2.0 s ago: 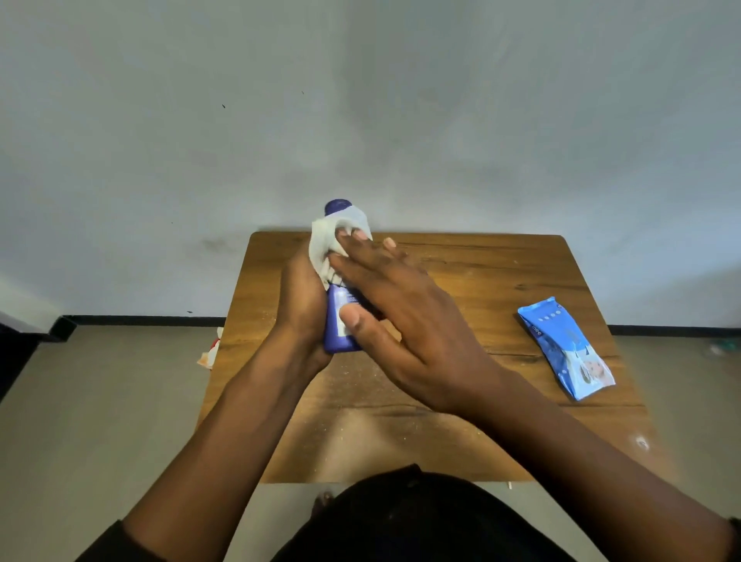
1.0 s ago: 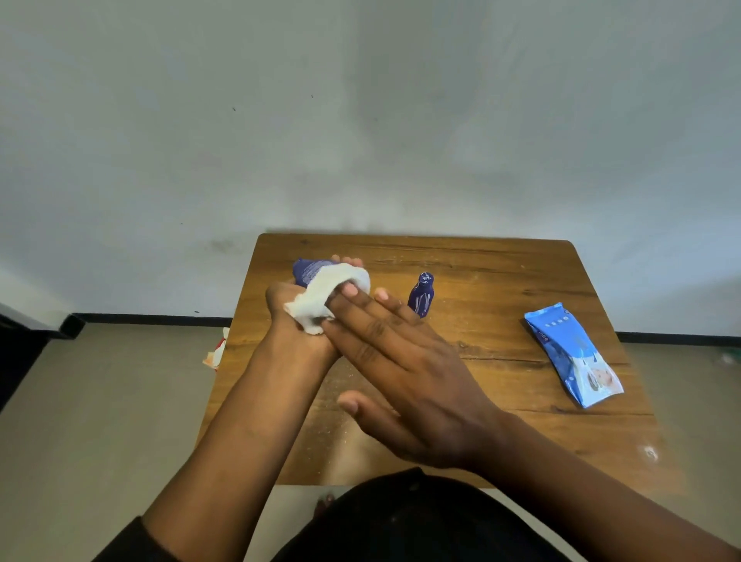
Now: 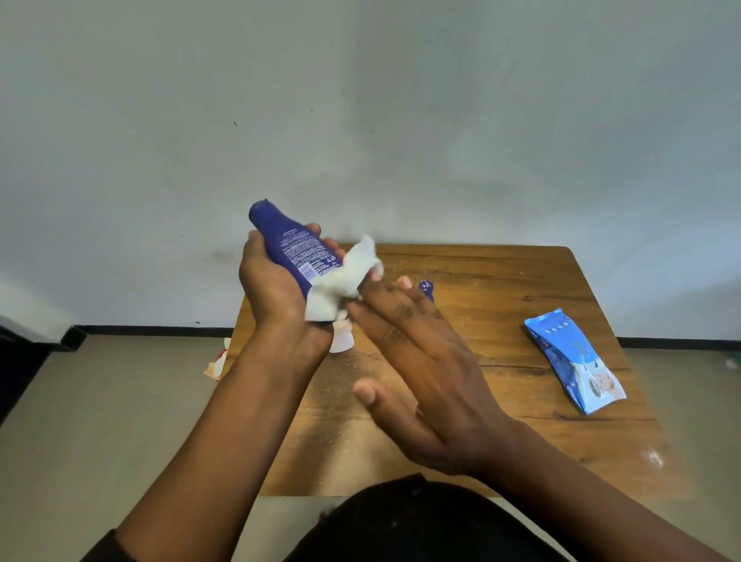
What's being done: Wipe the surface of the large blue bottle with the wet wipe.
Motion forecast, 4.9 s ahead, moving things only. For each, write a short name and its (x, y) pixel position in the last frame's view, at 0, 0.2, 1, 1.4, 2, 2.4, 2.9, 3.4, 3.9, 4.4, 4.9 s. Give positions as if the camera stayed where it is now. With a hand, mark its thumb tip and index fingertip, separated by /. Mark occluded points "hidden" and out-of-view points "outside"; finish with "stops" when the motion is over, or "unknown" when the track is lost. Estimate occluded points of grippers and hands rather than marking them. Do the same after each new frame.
large blue bottle with label: (296, 250) (326, 242) (335, 260) (329, 281) (348, 335) (363, 313) (369, 314) (370, 312) (371, 308) (352, 307) (368, 327)
white wet wipe: (342, 280) (327, 252) (369, 281) (382, 319) (343, 258) (351, 235) (376, 244) (372, 251) (377, 239) (414, 263) (388, 246)
left hand: (273, 226)/(319, 234) (303, 227)/(354, 241) (310, 222)/(353, 239) (266, 230)/(346, 233) (312, 255)/(384, 266) (327, 264)/(383, 297) (339, 272)/(382, 311) (337, 265)/(385, 305) (338, 263)/(384, 303) (316, 250)/(383, 287) (349, 253)/(406, 308)
right hand: (360, 365)/(358, 292) (343, 341)/(336, 268) (364, 336)/(378, 291) (369, 332)/(377, 313) (367, 321)/(342, 270) (389, 274)/(368, 244) (398, 288)/(388, 262) (405, 279)/(399, 258) (398, 277)/(391, 252) (424, 241)/(417, 259) (392, 280)/(393, 240)

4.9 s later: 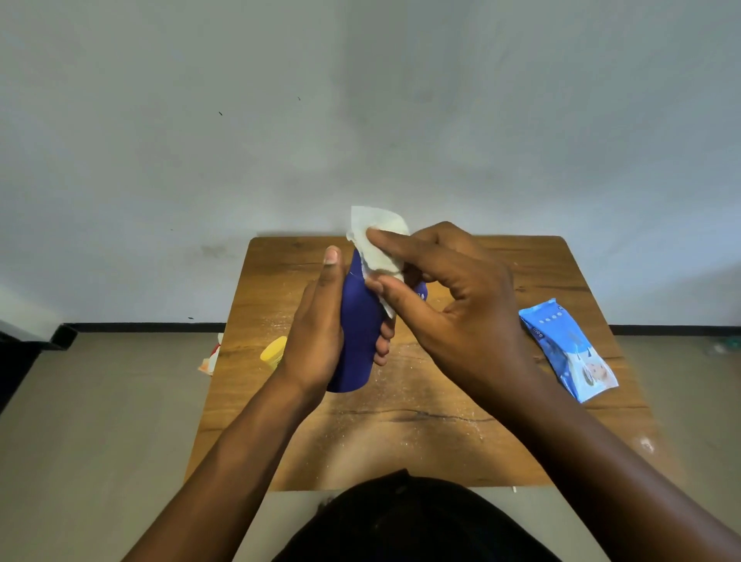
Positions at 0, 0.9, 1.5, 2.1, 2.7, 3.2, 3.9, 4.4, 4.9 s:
large blue bottle with label: (359, 324) (369, 334) (372, 332) (381, 319) (373, 313) (384, 275) (396, 272) (382, 291) (363, 295)
white wet wipe: (377, 241) (389, 242) (406, 241) (412, 239) (415, 217) (415, 225) (451, 195) (442, 198) (457, 204)
left hand: (337, 248)/(397, 303) (370, 268)/(419, 322) (393, 264)/(425, 319) (352, 235)/(406, 298) (376, 231)/(421, 306) (342, 230)/(400, 279) (420, 289)/(396, 283) (350, 264)/(427, 312) (355, 297)/(392, 312)
right hand: (382, 276)/(382, 234) (399, 256)/(388, 223) (407, 267)/(388, 225) (386, 251)/(402, 246) (385, 242)/(398, 223) (379, 246)/(400, 228) (428, 225)/(429, 198) (421, 235)/(421, 203) (518, 174)/(458, 186)

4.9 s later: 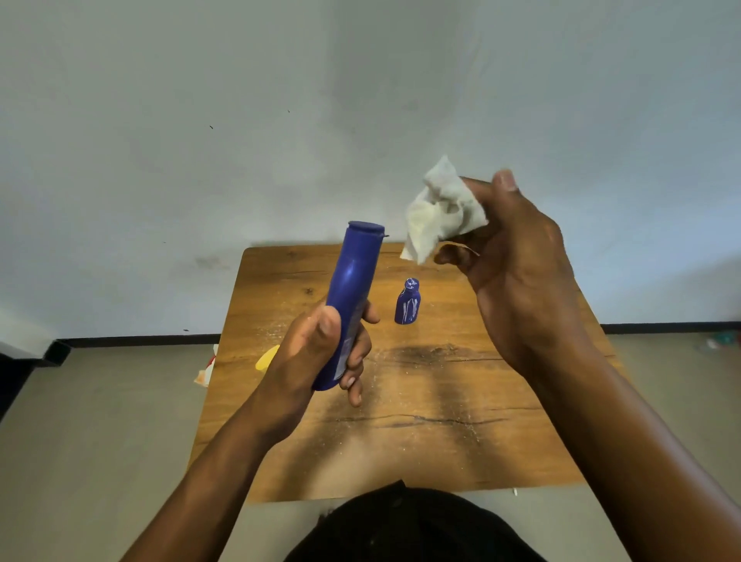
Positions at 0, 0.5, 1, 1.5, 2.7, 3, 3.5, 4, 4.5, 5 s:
large blue bottle with label: (351, 301) (359, 317) (373, 330) (380, 335) (346, 257) (363, 295) (325, 301) (331, 287) (337, 283) (343, 273)
white wet wipe: (440, 211) (388, 246) (417, 251) (428, 242) (336, 291) (359, 259) (363, 307) (370, 290) (416, 313) (431, 317)
left hand: (342, 304)/(381, 317) (354, 312)/(389, 335) (361, 314)/(404, 359) (363, 315)/(423, 394) (313, 246)/(393, 265) (333, 265)/(386, 267) (287, 280)/(361, 283) (299, 273)/(375, 274) (300, 265)/(365, 265) (361, 277)/(354, 271)
right hand: (495, 181)/(441, 194) (412, 256)/(387, 225) (441, 265)/(414, 225) (442, 248)/(418, 226) (357, 313)/(347, 296) (377, 271)/(370, 255) (379, 318)/(371, 304) (389, 302)/(380, 288) (429, 315)/(418, 307) (438, 312)/(429, 302)

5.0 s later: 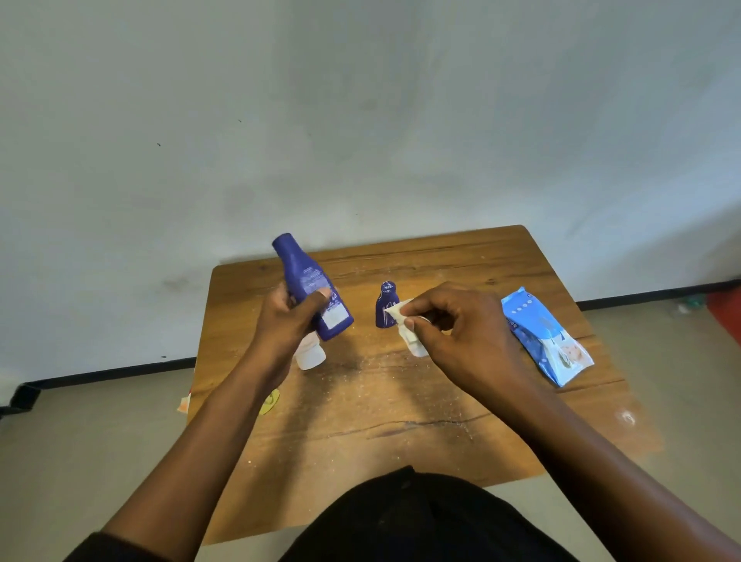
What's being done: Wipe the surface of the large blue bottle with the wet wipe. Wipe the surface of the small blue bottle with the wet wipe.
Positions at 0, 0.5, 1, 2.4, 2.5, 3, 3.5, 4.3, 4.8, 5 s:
large blue bottle with label: (311, 287) (346, 355) (348, 371) (349, 378) stops
small blue bottle: (387, 305) (387, 305) (387, 305) (394, 302) (397, 301) (432, 286) (394, 306) (391, 268) (365, 260) (338, 255)
white wet wipe: (406, 326) (411, 337) (391, 341) (434, 329) (449, 326) (503, 306) (411, 289) (361, 291) (322, 305) (385, 282)
left hand: (330, 290)/(323, 283) (355, 366)/(338, 340) (355, 384)/(344, 360) (395, 310)/(388, 280) (395, 306)/(392, 281) (409, 267)/(400, 268) (398, 296)/(384, 298) (332, 285)/(335, 298) (295, 281)/(315, 291) (264, 276)/(289, 283)
right hand: (413, 319)/(403, 309) (414, 330)/(408, 320) (394, 337)/(388, 328) (441, 321)/(435, 316) (458, 315)/(454, 312) (513, 298)/(511, 296) (421, 299)/(410, 292) (380, 296)/(372, 287) (343, 311)/(332, 304) (400, 270)/(392, 262)

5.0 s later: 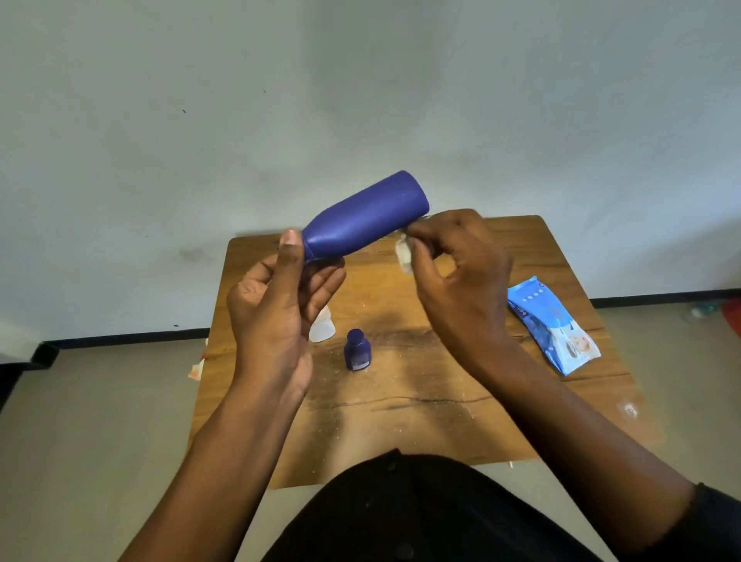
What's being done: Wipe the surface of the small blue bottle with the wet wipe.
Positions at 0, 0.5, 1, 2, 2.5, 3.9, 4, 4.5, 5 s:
small blue bottle: (364, 217) (371, 231) (363, 261) (334, 241) (341, 242) (349, 267) (349, 245) (268, 252) (340, 306)
white wet wipe: (404, 251) (379, 236) (424, 245) (342, 227) (341, 232) (410, 285) (411, 274) (304, 293) (327, 222)
left hand: (290, 235)/(311, 247) (326, 243)/(325, 252) (337, 284)/(320, 253) (332, 270)/(309, 232) (339, 274)/(319, 238) (297, 261)/(285, 224) (301, 245)/(286, 223) (231, 224)/(311, 226) (322, 245)/(371, 251)
right hand: (420, 240)/(412, 232) (398, 242)/(396, 224) (434, 231)/(429, 218) (357, 260)/(344, 237) (356, 266)/(339, 245) (390, 305)/(398, 263) (385, 293)/(398, 251) (324, 324)/(316, 270) (354, 237)/(350, 222)

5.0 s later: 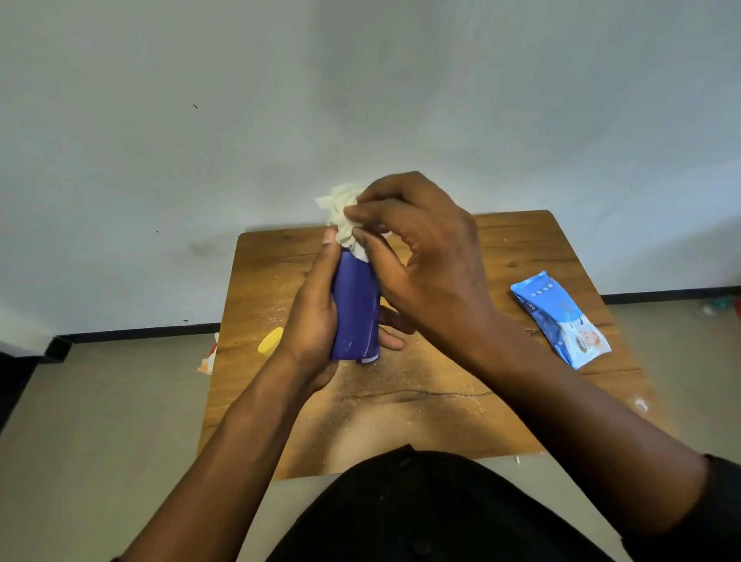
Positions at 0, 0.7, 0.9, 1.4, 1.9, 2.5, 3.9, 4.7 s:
small blue bottle: (355, 295) (340, 290) (319, 249) (344, 280) (350, 271) (356, 269) (386, 287) (386, 259)
white wet wipe: (343, 213) (330, 210) (317, 278) (335, 223) (390, 200) (380, 203) (411, 212) (416, 199)
left hand: (337, 236)/(384, 243) (324, 234)/(370, 245) (296, 227)/(348, 252) (306, 224)/(361, 228) (312, 233)/(380, 260) (321, 237)/(381, 274) (363, 223)/(425, 275) (364, 213)/(400, 273)
right hand: (369, 228)/(365, 213) (360, 225)/(349, 207) (343, 299)/(336, 271) (370, 250)/(355, 223) (395, 214)/(408, 198) (372, 227)/(378, 198) (383, 214)/(371, 189) (377, 200)/(380, 181)

